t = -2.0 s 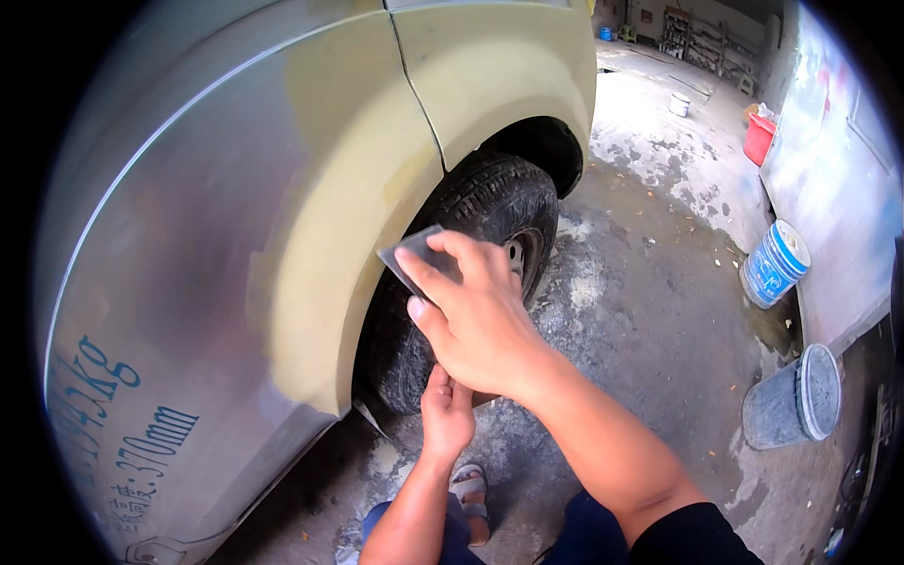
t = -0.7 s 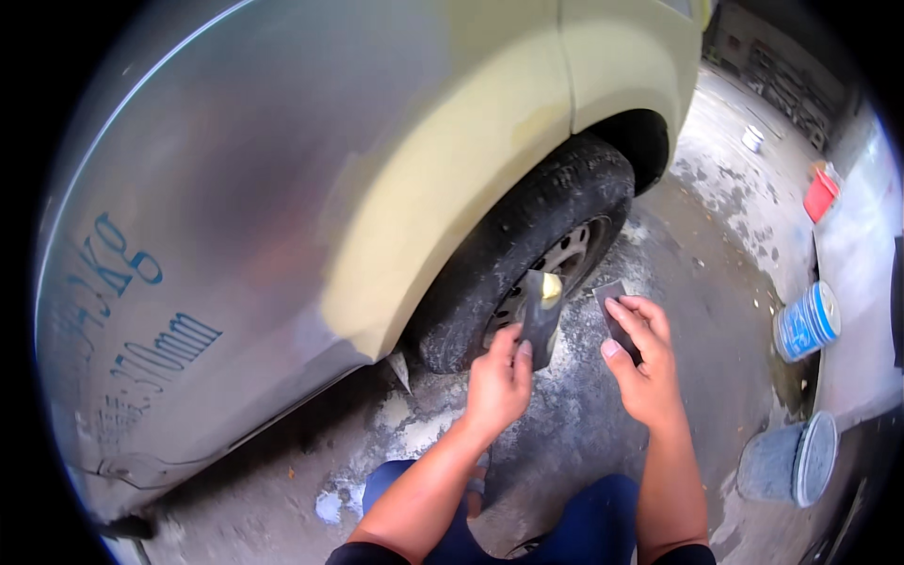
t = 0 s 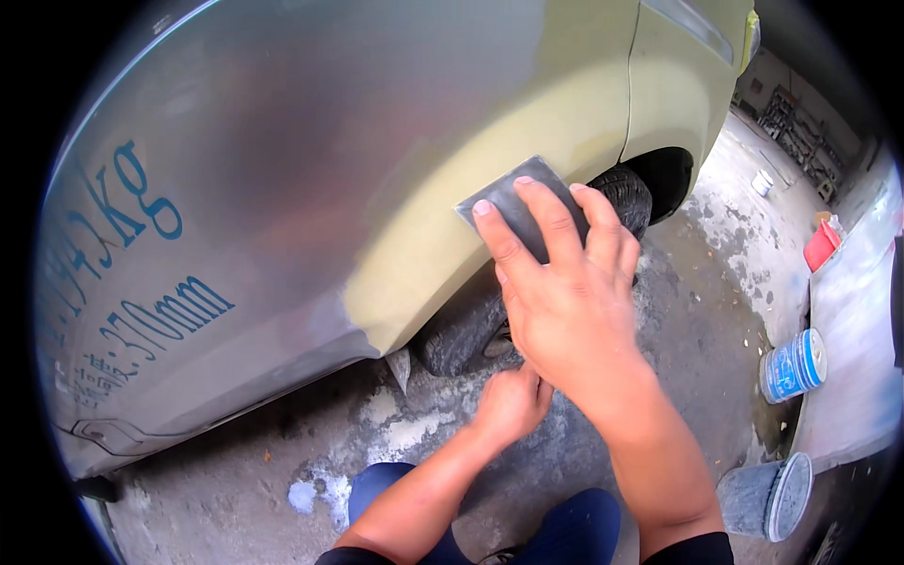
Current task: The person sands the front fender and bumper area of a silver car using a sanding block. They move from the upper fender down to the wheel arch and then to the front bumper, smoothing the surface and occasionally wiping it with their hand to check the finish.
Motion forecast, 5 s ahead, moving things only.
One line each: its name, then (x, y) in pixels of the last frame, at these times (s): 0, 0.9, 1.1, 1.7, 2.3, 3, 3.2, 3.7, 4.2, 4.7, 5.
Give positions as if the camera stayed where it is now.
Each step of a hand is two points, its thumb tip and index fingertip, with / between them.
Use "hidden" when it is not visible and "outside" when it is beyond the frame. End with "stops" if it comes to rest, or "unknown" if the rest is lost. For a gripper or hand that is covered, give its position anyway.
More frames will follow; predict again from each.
small dark putty scraper: (520, 212) (566, 189) (567, 204) (604, 177) (470, 255) (462, 283) (567, 315) (627, 359) (590, 359) (490, 317) (456, 299)
metal plate with yellow putty: (555, 341) (556, 356) (555, 357) (565, 343) (568, 348) (561, 343) (559, 341) (552, 337) (557, 347) (570, 346) (577, 346)
left hand: (546, 378)/(543, 369) (543, 373)/(541, 356) (543, 374)/(541, 359) (543, 375)/(540, 356) (549, 372)/(547, 346) (543, 385)/(546, 359) (546, 374)/(547, 348) (537, 363)/(533, 342) (533, 370)/(537, 354) (550, 386)/(551, 363) (541, 381)/(544, 359)
right hand: (520, 271)/(491, 219) (554, 245)/(534, 193) (560, 254)/(542, 202) (590, 220)/(592, 163) (449, 312)/(445, 251) (444, 336)/(436, 277) (541, 366)/(551, 311) (609, 387)/(618, 352) (586, 395)/(584, 365) (497, 368)/(470, 327) (463, 343)/(432, 310)

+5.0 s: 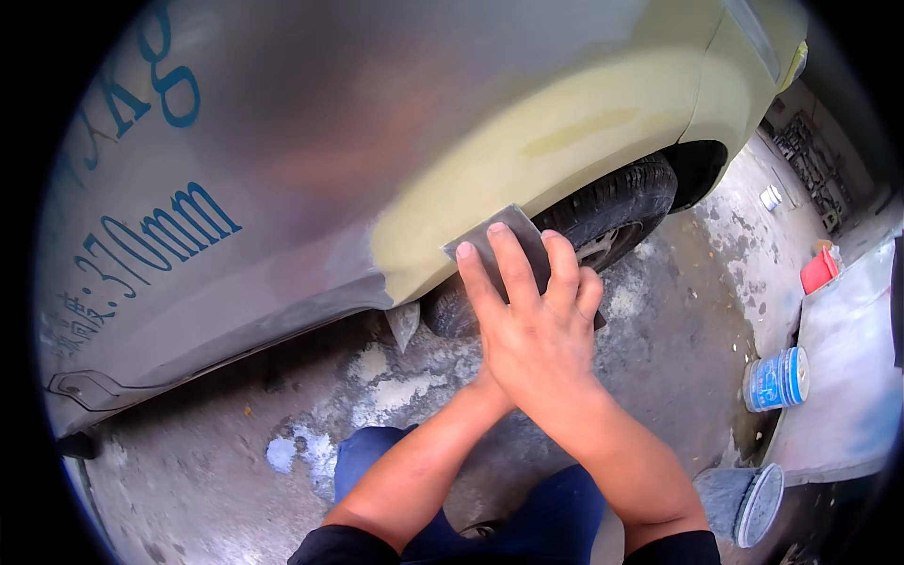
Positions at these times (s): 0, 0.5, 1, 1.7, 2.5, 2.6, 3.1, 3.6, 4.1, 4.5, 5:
small dark putty scraper: (499, 251) (517, 241) (494, 290) (479, 279) (479, 286) (484, 286) (477, 292) (492, 273) (493, 265) (512, 269) (517, 266)
metal plate with yellow putty: (599, 321) (620, 311) (587, 336) (568, 318) (557, 316) (564, 327) (559, 345) (581, 328) (577, 311) (592, 320) (578, 359)
left hand: (559, 351)/(563, 330) (569, 356)/(574, 335) (571, 390)/(576, 373) (560, 415)/(567, 400) (557, 417)/(560, 402) (559, 415)/(563, 400) (564, 416)/(568, 400) (566, 407)/(572, 392) (563, 409)/(566, 399) (565, 410)/(569, 396) (569, 409)/(574, 392)
right hand: (498, 300)/(473, 259) (515, 292)/(492, 245) (492, 326)/(473, 292) (470, 311)/(462, 288) (468, 313)/(458, 289) (478, 321)/(468, 295) (474, 332)/(457, 300) (489, 316)/(478, 280) (494, 313)/(475, 280) (509, 312)/(492, 278) (513, 311)/(497, 273)

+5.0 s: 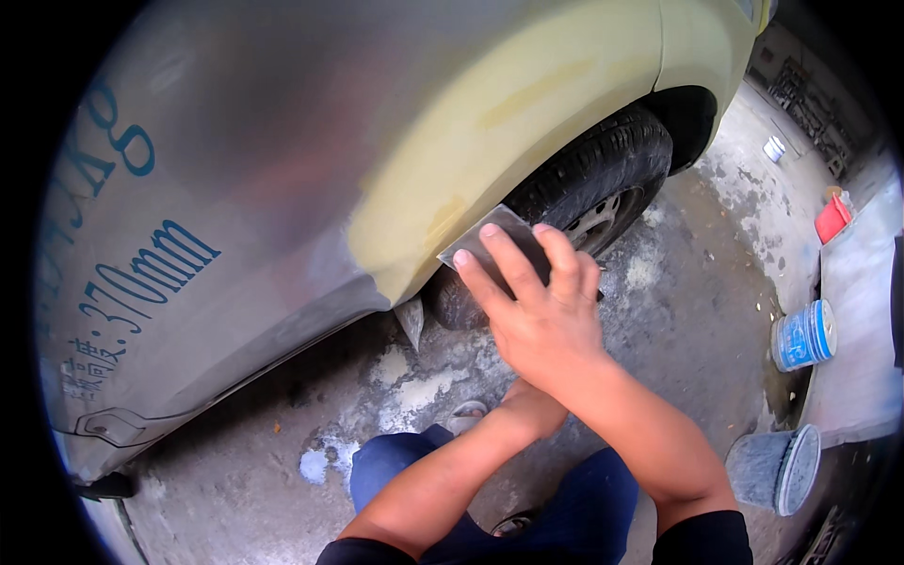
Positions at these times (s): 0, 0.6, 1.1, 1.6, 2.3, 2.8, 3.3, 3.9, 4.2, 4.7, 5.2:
small dark putty scraper: (493, 250) (434, 286) (485, 229) (462, 237) (486, 200) (446, 247) (473, 251) (441, 268) (510, 198) (454, 295) (452, 282)
metal plate with yellow putty: (586, 336) (573, 386) hidden hidden hidden hidden hidden (578, 381) (573, 382) (566, 383) (566, 387)
left hand: (582, 390)/(586, 372) (553, 386)/(554, 366) (565, 385)/(565, 365) (566, 383)/(566, 364) (572, 386)/(572, 367) (569, 389)/(569, 371) (572, 383)/(572, 366) (554, 390)/(555, 372) (562, 382)/(562, 365) (543, 382)/(543, 366) (549, 404)/(551, 388)
right hand: (498, 297)/(472, 260) (434, 327)/(412, 285) (468, 290)/(454, 228) (460, 292)/(434, 243) (466, 274)/(454, 205) (450, 311)/(418, 257) (469, 307)/(444, 257) (438, 321)/(416, 270) (486, 271)/(480, 194) (449, 347)/(432, 296) (442, 323)/(425, 279)

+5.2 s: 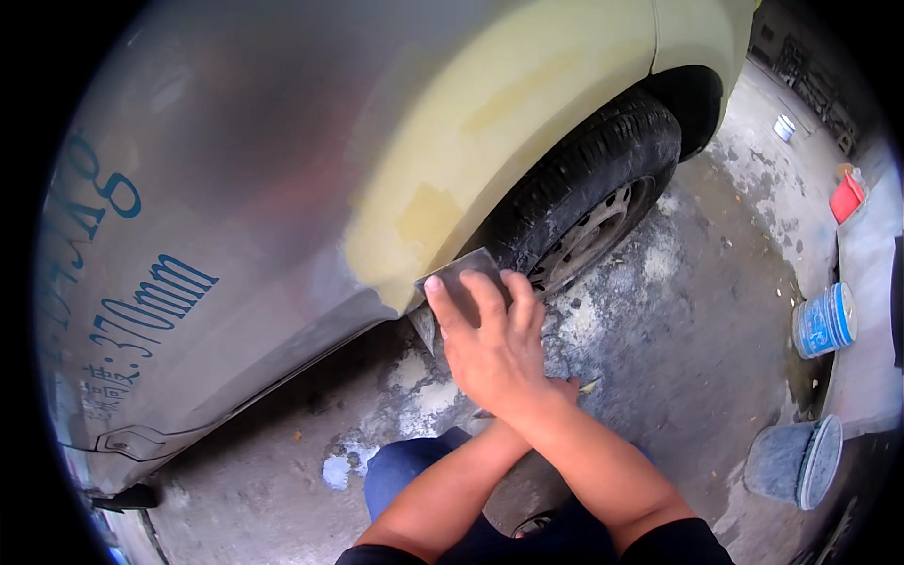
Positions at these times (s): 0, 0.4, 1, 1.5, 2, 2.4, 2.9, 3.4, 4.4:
small dark putty scraper: (462, 287) (513, 243) (553, 288) (689, 344) (657, 366) (690, 359) (680, 380) (677, 357) (669, 411)
metal plate with yellow putty: (586, 387) (590, 375) (596, 355) (601, 335) (619, 326) (617, 312) (622, 305) (616, 333) (617, 332)
left hand: (569, 404)/(571, 388) (574, 403)/(577, 388) (562, 394)/(564, 380) (581, 346)/(583, 337) (607, 343)/(609, 323) (605, 333)/(603, 311) (603, 333)/(598, 316) (591, 351)/(589, 336) (602, 345)/(607, 335)
right hand: (454, 328)/(433, 285) (499, 295)/(490, 235) (542, 343)/(539, 292) (680, 358)/(689, 324) (641, 393)/(648, 363) (672, 387)/(680, 363) (669, 385)/(673, 361) (664, 371)/(674, 340) (664, 417)/(664, 402)

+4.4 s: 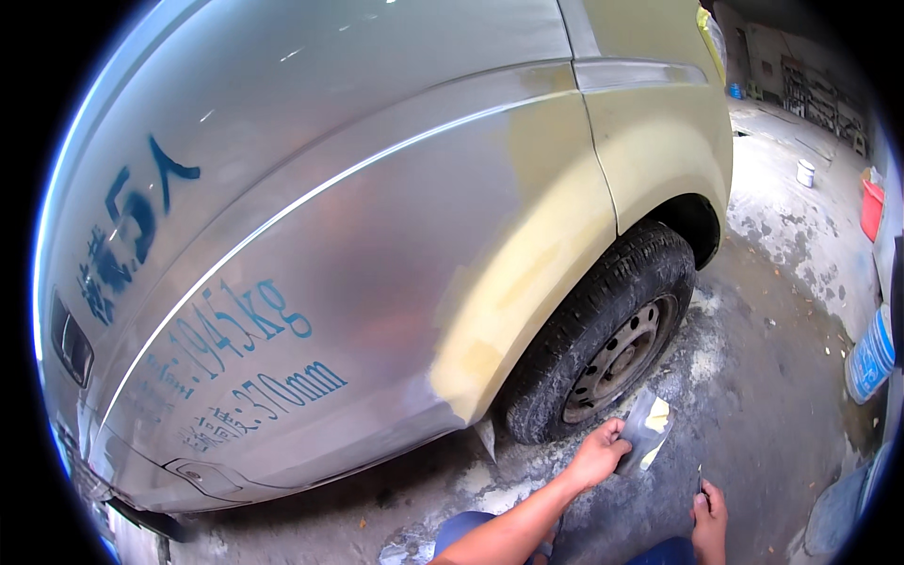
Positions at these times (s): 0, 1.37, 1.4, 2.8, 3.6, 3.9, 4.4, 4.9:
small dark putty scraper: (702, 494) (659, 528) (661, 528) (647, 227) (554, 158) (559, 142) (544, 129) (565, 189)
metal plate with yellow putty: (643, 431) (659, 439) (659, 439) (643, 420) (642, 420) (643, 420) (643, 422) (639, 430)
left hand: (630, 444)/(634, 435) (644, 451)/(648, 437) (644, 450)/(649, 436) (623, 434)/(628, 413) stops
right hand: (697, 500)/(698, 487) (667, 513)/(666, 506) (671, 512)/(669, 505) (650, 269)/(645, 223) (565, 199)/(553, 157) (568, 184)/(556, 142) (564, 168)/(552, 127) (570, 238)/(555, 191)

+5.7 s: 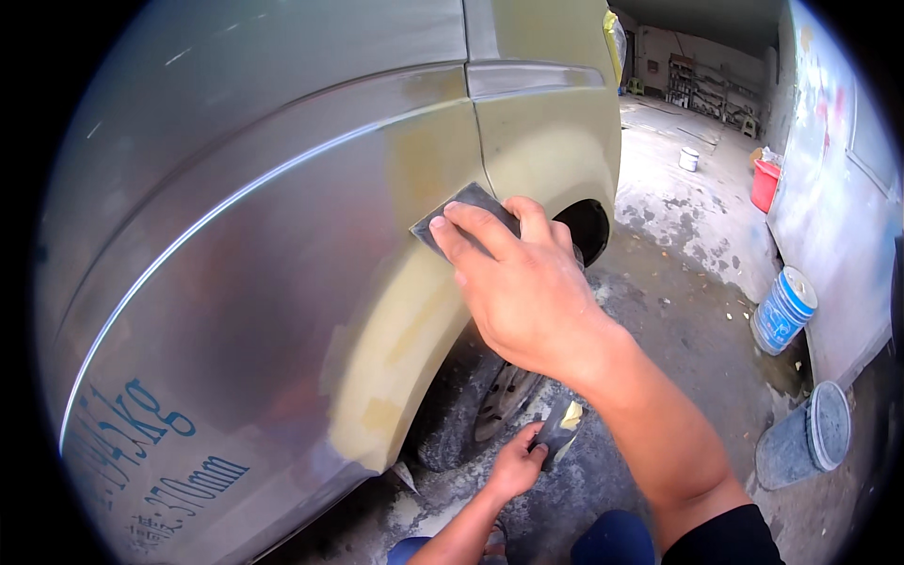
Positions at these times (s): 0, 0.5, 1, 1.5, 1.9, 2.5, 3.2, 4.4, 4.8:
small dark putty scraper: (463, 223) (500, 246) (488, 240) (484, 238) (585, 304) (714, 520) hidden hidden hidden
metal plate with yellow putty: (559, 429) (585, 431) (570, 428) (569, 428) (577, 421) (675, 479) hidden hidden hidden
left hand: (543, 446)/(548, 426) (568, 447)/(573, 428) (554, 443)/(560, 425) (553, 443)/(557, 422) (564, 441)/(567, 420) (667, 506)/(657, 469) unknown
right hand: (476, 276)/(451, 226) (507, 292)/(475, 254) (495, 286)/(464, 251) (500, 289)/(463, 250) (609, 360)/(587, 316) (711, 553)/(709, 524) unknown

